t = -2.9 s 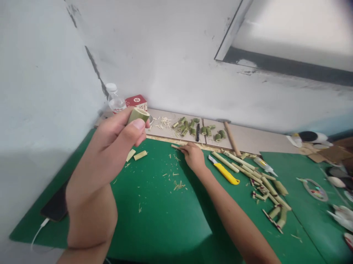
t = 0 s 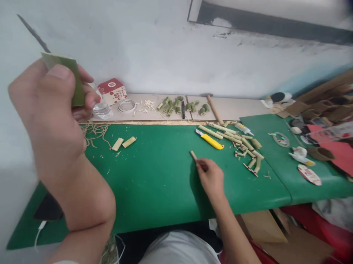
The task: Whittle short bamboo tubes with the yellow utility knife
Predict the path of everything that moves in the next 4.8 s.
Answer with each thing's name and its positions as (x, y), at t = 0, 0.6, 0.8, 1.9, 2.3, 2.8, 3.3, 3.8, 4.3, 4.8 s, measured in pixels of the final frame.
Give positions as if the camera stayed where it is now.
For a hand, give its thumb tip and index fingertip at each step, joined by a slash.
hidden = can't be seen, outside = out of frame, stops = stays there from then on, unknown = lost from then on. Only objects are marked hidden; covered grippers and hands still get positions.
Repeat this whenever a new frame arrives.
short green bamboo tube: (66, 79) (150, 164) (164, 178) (93, 247) (116, 226) (124, 227) (142, 206) (158, 133) (157, 130) (157, 127)
thin pale wooden stick: (195, 158) (226, 154) (219, 157) (157, 152) (173, 143) (183, 145) (189, 150) (190, 143) (179, 134) (175, 141)
right hand: (197, 165)/(194, 163) (232, 156)/(224, 155) (227, 157)/(217, 157) (166, 155)/(157, 156) (181, 145)/(173, 144) (190, 148)/(183, 147) (191, 152)/(188, 146) (191, 145)/(189, 142) (183, 137)/(179, 136) (177, 141)/(176, 134)

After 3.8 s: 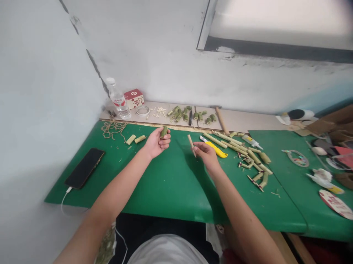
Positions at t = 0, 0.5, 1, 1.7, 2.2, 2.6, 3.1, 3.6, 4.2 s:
short green bamboo tube: (164, 132) (164, 131) (165, 128) (165, 128) (165, 129) (165, 129) (165, 129) (159, 126) (160, 126)
thin pale wooden stick: (192, 146) (184, 137) (179, 143) (178, 147) (178, 147) (179, 146) (179, 144) (187, 136) (183, 135)
left hand: (165, 128)/(168, 133) (164, 128)/(167, 130) (168, 128)/(169, 129) (168, 128)/(169, 129) (169, 125)/(169, 129) (168, 125)/(169, 129) (168, 125)/(168, 128) (160, 123)/(162, 125) (165, 125)/(164, 126)
right hand: (192, 147)/(192, 145) (187, 140)/(183, 139) (181, 143)/(181, 137) (186, 149)/(186, 149) (187, 149)/(186, 148) (190, 149)/(189, 148) (190, 147)/(189, 148) (194, 140)/(196, 144) (193, 138)/(194, 141)

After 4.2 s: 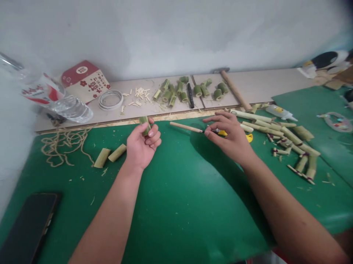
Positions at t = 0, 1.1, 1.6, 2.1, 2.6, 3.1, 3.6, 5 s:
short green bamboo tube: (145, 126) (157, 131) (150, 131) (145, 130) (148, 132) (159, 138) (163, 139) (159, 136)
thin pale wooden stick: (186, 128) (177, 132) (173, 131) (176, 130) (177, 127) (179, 132) (183, 134) (212, 123)
left hand: (153, 122)/(152, 123) (184, 134)/(158, 121) (171, 124)/(157, 121) (158, 123)/(155, 124) (161, 125)/(160, 124) (172, 130)/(171, 128) (177, 132)/(176, 131) (173, 130)/(171, 129)
right hand: (205, 130)/(205, 134) (193, 140)/(194, 145) (192, 141)/(193, 145) (198, 134)/(197, 139) (200, 131)/(200, 135) (195, 138)/(191, 139) (192, 140)/(190, 139) (200, 134)/(199, 136)

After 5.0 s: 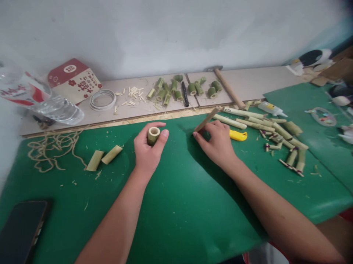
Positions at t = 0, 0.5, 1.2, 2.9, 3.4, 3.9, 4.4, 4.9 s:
short green bamboo tube: (153, 136) (153, 135) (139, 132) (154, 127) (159, 130) stops
thin pale wooden stick: (206, 121) (199, 130) (176, 132) (169, 131) (169, 131) hidden hidden hidden
yellow utility knife: (235, 135) (235, 135) (235, 135) (199, 129) (174, 129) (166, 135) (166, 132) (166, 132)
left hand: (167, 129)/(165, 128) (166, 129)/(164, 127) (149, 123)/(150, 125) (154, 125)/(160, 120) (175, 136)/(168, 121) (175, 133)/(170, 127) (176, 132)/(165, 136) (173, 132)/(168, 127)
right hand: (195, 133)/(195, 135) (191, 135)/(191, 137) (190, 135)/(187, 137) (191, 128)/(189, 124) (170, 134)/(168, 133) (167, 138)/(164, 138) stops

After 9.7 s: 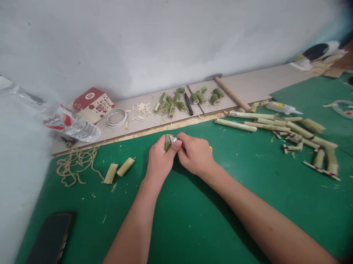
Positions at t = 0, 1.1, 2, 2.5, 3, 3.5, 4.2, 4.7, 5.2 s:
short green bamboo tube: (168, 142) (168, 142) (169, 143) (168, 139) (166, 138) (165, 136) (165, 136) (170, 134) (165, 135)
left hand: (181, 137)/(171, 149) (180, 138)/(170, 149) (181, 138)/(173, 148) (166, 141)/(171, 147) unknown

